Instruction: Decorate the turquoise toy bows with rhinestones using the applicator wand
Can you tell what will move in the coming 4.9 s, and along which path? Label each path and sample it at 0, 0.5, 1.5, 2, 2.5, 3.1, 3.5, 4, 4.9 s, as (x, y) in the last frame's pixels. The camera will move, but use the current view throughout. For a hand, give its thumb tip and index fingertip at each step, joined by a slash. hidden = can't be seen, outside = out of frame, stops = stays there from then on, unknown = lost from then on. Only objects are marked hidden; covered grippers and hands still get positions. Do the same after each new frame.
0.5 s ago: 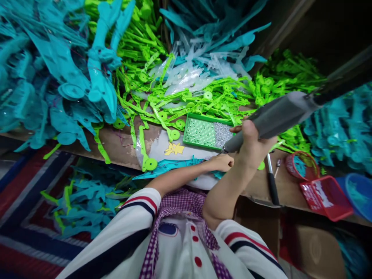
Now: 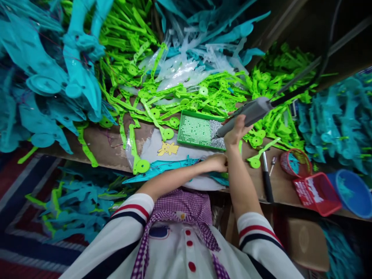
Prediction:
grey electric screwdriver-style wand: (245, 117) (241, 117) (305, 155) (291, 152) (317, 155) (243, 120) (243, 121) (308, 150) (292, 183)
right hand: (243, 113)/(232, 114) (240, 116)/(229, 116) (312, 158)/(282, 146) (297, 155)/(276, 148) (311, 150)/(279, 138) (243, 120)/(231, 117) (242, 121)/(231, 118) (324, 152)/(275, 139) (288, 192)/(262, 172)

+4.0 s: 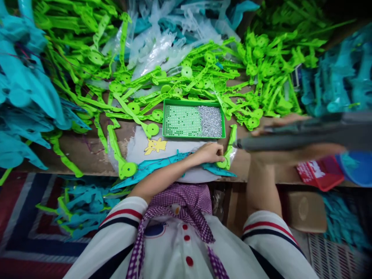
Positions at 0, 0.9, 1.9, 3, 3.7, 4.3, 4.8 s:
grey electric screwdriver-style wand: (308, 134) (288, 172) (275, 120) (193, 56) stops
left hand: (223, 160)/(221, 158) (223, 160)/(220, 158) (202, 157)/(204, 157) (180, 177)/(185, 175) (191, 161)/(193, 159) (181, 163)/(180, 160) (173, 159)/(171, 154)
right hand: (328, 137)/(268, 124) (283, 183)/(256, 160) (258, 139)/(247, 137) (192, 161)/(192, 158) (222, 166)/(220, 166) (223, 158)/(220, 157) (207, 165)/(205, 165)

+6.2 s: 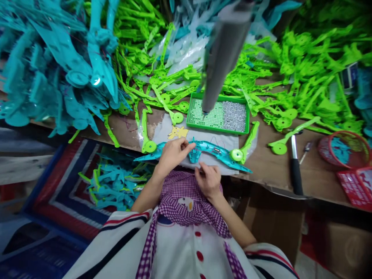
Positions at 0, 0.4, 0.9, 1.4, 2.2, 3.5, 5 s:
turquoise toy bow with green limbs: (195, 150) (195, 149) (198, 152) (196, 150) (191, 149) (187, 154) (187, 154)
left hand: (195, 145)/(188, 151) (197, 156)/(192, 161) (209, 152)/(215, 158) (197, 144)/(198, 144) (197, 154)/(197, 154) (170, 184)/(174, 177) (174, 149)/(184, 141)
right hand: (199, 169)/(198, 162) (194, 157)/(193, 152) (195, 161)/(193, 159) (206, 151)/(207, 150) (187, 140)/(184, 141) (202, 181)/(200, 182) (186, 188)/(185, 190)

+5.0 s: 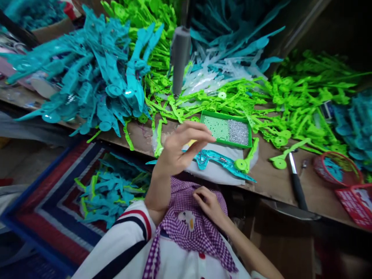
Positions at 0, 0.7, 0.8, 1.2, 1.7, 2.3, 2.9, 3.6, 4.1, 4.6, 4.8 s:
left hand: (201, 145)/(209, 140) (197, 149)/(200, 148) (198, 149)/(201, 147) (201, 148)/(200, 149) (199, 150)/(199, 150) (199, 159)/(201, 162) (211, 160)/(206, 163) (210, 145)/(207, 150) stops
right hand: (195, 194)/(193, 197) (218, 187)/(214, 188) (228, 170)/(222, 172) (215, 163)/(215, 160) (200, 163)/(201, 163) (205, 148)/(204, 150) (206, 146)/(204, 148) (203, 159)/(204, 156) (207, 155)/(206, 157) stops

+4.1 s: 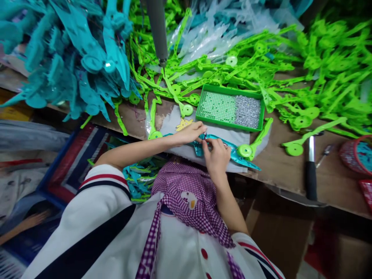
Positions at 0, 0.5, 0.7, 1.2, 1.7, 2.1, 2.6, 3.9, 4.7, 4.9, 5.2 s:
left hand: (207, 127)/(203, 133) (205, 128)/(203, 134) (206, 130)/(202, 135) (201, 140)/(198, 144) (212, 135)/(210, 138) (210, 132)/(207, 136) (208, 137)/(211, 139) (209, 141)/(207, 137) (204, 157)/(215, 149) stops
right hand: (204, 141)/(204, 143) (206, 144)/(204, 146) (205, 143)/(205, 146) (211, 138)/(209, 140) (211, 136)/(211, 139) (209, 136)/(210, 136) (212, 137)/(209, 135) (214, 143)/(210, 143) (209, 136)/(209, 137) stops

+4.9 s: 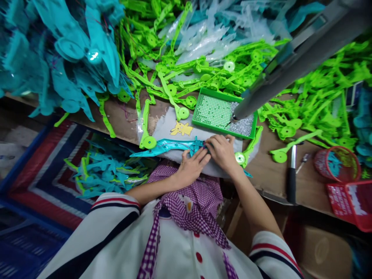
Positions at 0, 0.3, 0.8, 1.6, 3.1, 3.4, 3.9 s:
left hand: (198, 163)/(210, 155) (198, 162)/(209, 155) (203, 160)/(207, 153) (201, 160)/(207, 149) (210, 149)/(209, 151) (211, 148)/(207, 150) (208, 147)/(204, 149)
right hand: (206, 142)/(205, 143) (206, 141)/(206, 143) (207, 142)/(203, 142) (218, 131)/(215, 130) (220, 160)/(217, 154) stops

